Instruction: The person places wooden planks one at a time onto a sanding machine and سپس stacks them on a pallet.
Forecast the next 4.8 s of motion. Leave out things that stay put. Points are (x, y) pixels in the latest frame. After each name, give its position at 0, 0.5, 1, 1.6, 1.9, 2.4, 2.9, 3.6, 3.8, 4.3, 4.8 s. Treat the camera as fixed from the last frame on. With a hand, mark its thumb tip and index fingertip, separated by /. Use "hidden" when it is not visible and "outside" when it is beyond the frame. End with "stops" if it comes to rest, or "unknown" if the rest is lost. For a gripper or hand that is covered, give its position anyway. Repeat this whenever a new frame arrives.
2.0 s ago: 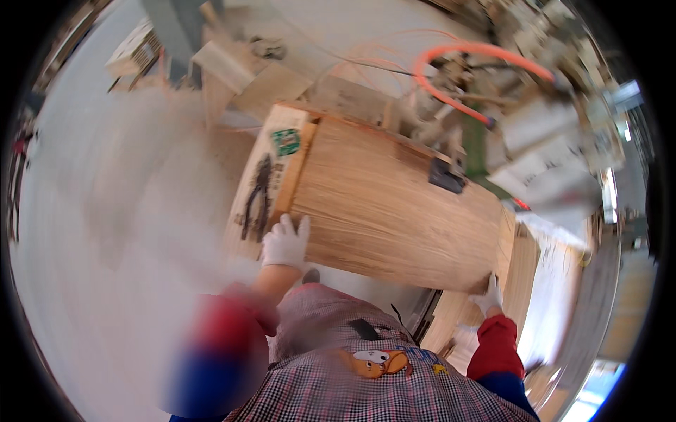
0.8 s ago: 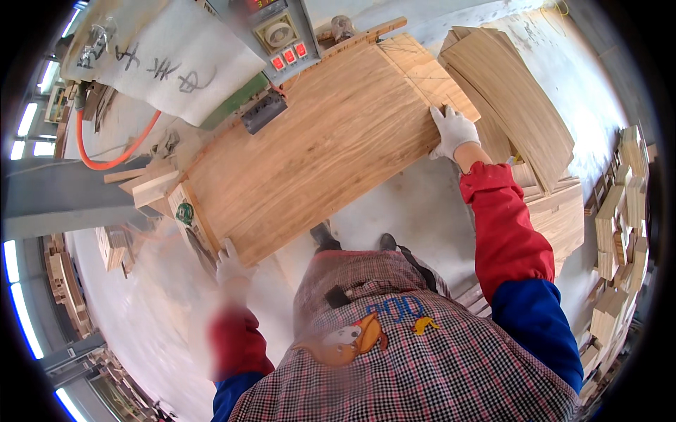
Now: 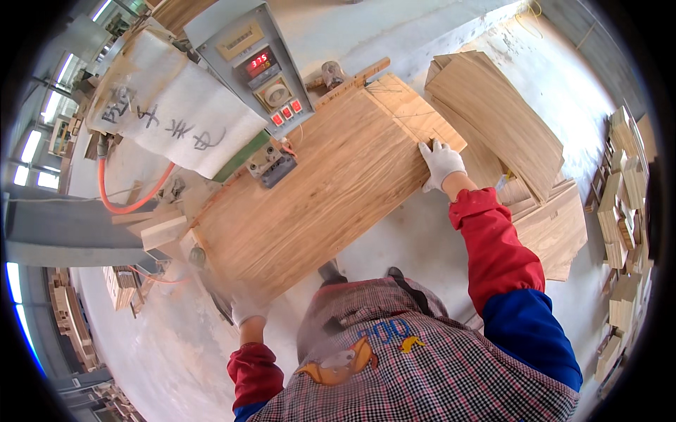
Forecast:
wooden plank: (315, 190) (322, 193) (324, 199) (342, 201) (406, 223) (518, 301) (565, 290) (567, 220) stops
wooden plank: (502, 116) (502, 116) (502, 116) (502, 116) (502, 116) (502, 116) (502, 116) (502, 116) (497, 128) (503, 135) (566, 185)
left hand: (270, 308)/(238, 278) (269, 305)/(236, 278) (269, 303)/(236, 277) (305, 306)/(280, 279) (301, 285)/(300, 275) (385, 286)/(388, 270) (472, 275)/(472, 263) (486, 185)/(487, 180) (440, 112)/(437, 102) (430, 119)/(421, 109) (497, 182)/(484, 170)
right hand: (429, 189)/(424, 143) (427, 188)/(423, 142) (426, 187)/(423, 143) (384, 271)/(384, 258) (400, 273)/(399, 268) (478, 324)/(468, 324) (504, 336)/(492, 338) (516, 292)/(517, 295) (528, 246)/(529, 246) (538, 225)/(537, 231) (612, 260)/(613, 260)

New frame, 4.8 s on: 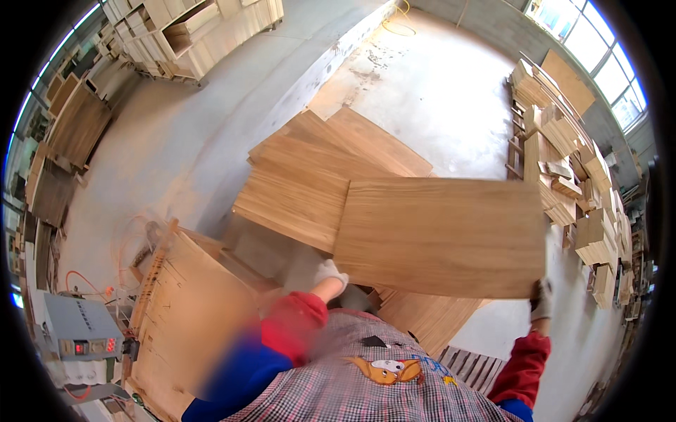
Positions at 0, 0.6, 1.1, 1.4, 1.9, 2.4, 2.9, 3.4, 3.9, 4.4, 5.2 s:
wooden plank: (444, 234) (325, 226) (291, 257) (284, 284) (212, 345) (195, 365) (177, 350) (179, 345) (181, 342) (186, 341) (184, 336)
left hand: (343, 275)/(329, 264) (187, 253)/(249, 204) (240, 326)/(234, 303) (229, 362)/(226, 338) (219, 413)/(213, 412) (227, 421)/outside (206, 414)/(187, 412) (204, 417)/(184, 414) (201, 418)/(184, 415) (199, 421)/(180, 413) (201, 420)/(178, 411)
right hand: (541, 281)/(544, 277) (382, 325)/(380, 235) (373, 272)/(387, 259) (390, 278)/(381, 281) (293, 338)/(290, 332) (300, 320)/(280, 286) (270, 307)/(255, 266) (271, 306)/(254, 265) (274, 301)/(256, 261) (278, 292)/(267, 252) (276, 299)/(263, 260)

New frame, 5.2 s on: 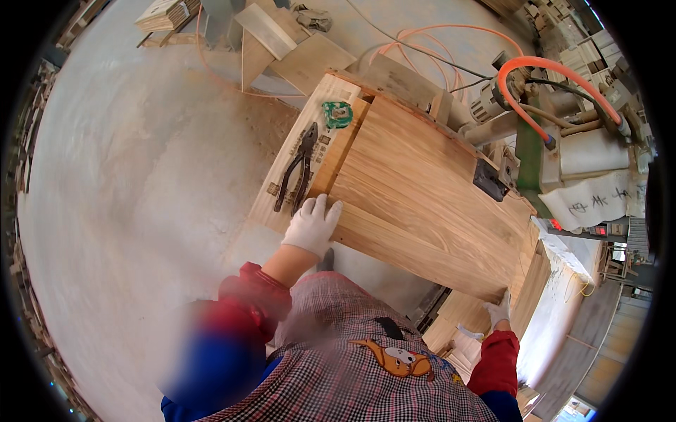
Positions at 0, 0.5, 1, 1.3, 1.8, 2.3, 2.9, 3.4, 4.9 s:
wooden plank: (431, 198) (428, 198) (447, 215) (479, 244) (501, 270) (499, 258) (495, 250) (495, 252) (486, 294)
left hand: (329, 241)/(338, 202) (327, 241)/(337, 203) (318, 237)/(331, 196) (309, 228)/(327, 185) (304, 222)/(320, 177) (307, 226)/(323, 181) (306, 230)/(319, 182) (305, 229)/(320, 181) (331, 244)/(327, 228)
right hand: (485, 306)/(505, 288) (486, 306)/(504, 287) (482, 302)/(504, 284) (477, 301)/(502, 284) (478, 299)/(503, 283) (477, 299)/(502, 283) (476, 301)/(501, 283) (476, 300)/(502, 283) (441, 293)/(435, 283)

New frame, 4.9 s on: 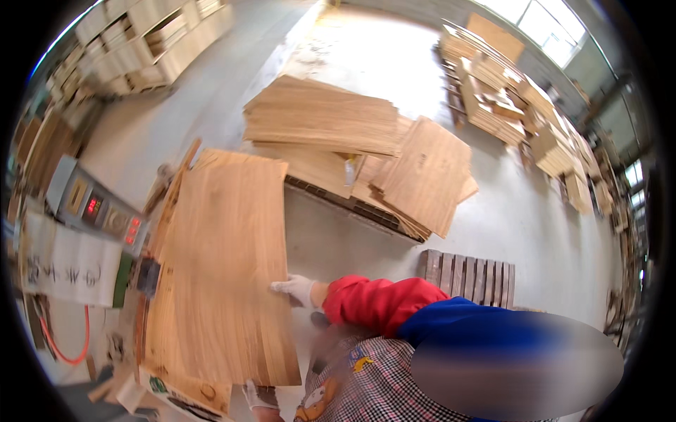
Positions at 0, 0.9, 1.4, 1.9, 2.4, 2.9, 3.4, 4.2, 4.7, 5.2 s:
wooden plank: (232, 272) (408, 195) (435, 173) (427, 193) (433, 149) stops
wooden plank: (322, 118) (322, 118) (322, 118) (322, 118) (320, 131) (334, 137) (374, 154) (263, 261) (218, 282) (204, 282)
left hand: (248, 381)/(242, 377) (364, 240)/(345, 224) (422, 232)/(415, 232) (361, 197)/(356, 198) (243, 160)/(237, 156) (265, 161)/(255, 167) (317, 135)/(304, 150) (266, 370)/(261, 373) (256, 382)/(223, 387) (244, 383)/(215, 389)
right hand: (272, 279)/(268, 279) (430, 231)/(420, 230) (447, 221)/(441, 223) (458, 241)/(460, 240) (396, 169)/(402, 164) (415, 170)/(421, 174) (461, 182)/(455, 193) (339, 161)/(337, 163) (321, 211)/(295, 173) (295, 203)/(268, 172)

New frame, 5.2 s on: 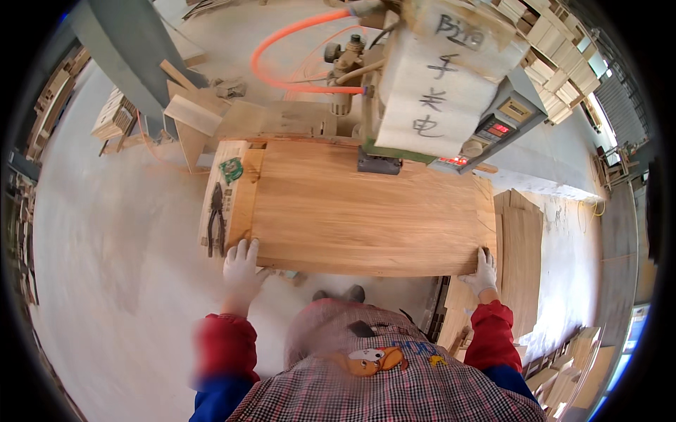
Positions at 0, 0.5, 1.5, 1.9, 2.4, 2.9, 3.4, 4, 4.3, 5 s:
wooden plank: (370, 209) (368, 210) (356, 207) (357, 214) (369, 221) (382, 223) stops
left hand: (272, 272)/(254, 241) (268, 273)/(253, 237) (266, 273)/(256, 236) (261, 272)/(251, 232) (253, 266)/(246, 225) stops

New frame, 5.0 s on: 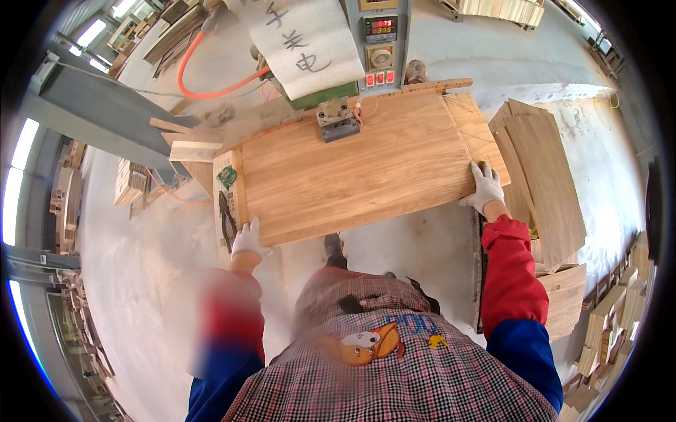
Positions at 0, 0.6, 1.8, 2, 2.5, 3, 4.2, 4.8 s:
wooden plank: (357, 169) (356, 163) (477, 249) (511, 297) (524, 320) (531, 307) (566, 308) (566, 308)
wooden plank: (547, 185) (547, 185) (547, 185) (547, 185) (547, 185) (547, 185) (547, 225) (620, 253)
left hand: (269, 251)/(253, 217) (269, 248)/(253, 212) (386, 281)/(393, 280) (442, 309)/(445, 306) (479, 320)/(474, 319) (502, 288)/(500, 286) (491, 175)/(492, 157) (570, 275)/(586, 244)
right hand: (466, 206)/(475, 162) (460, 203)/(476, 163) (477, 312)/(468, 310) (486, 350)/(477, 346) (491, 362)/(486, 359) (495, 352)/(497, 352) (528, 319)/(524, 317) unknown

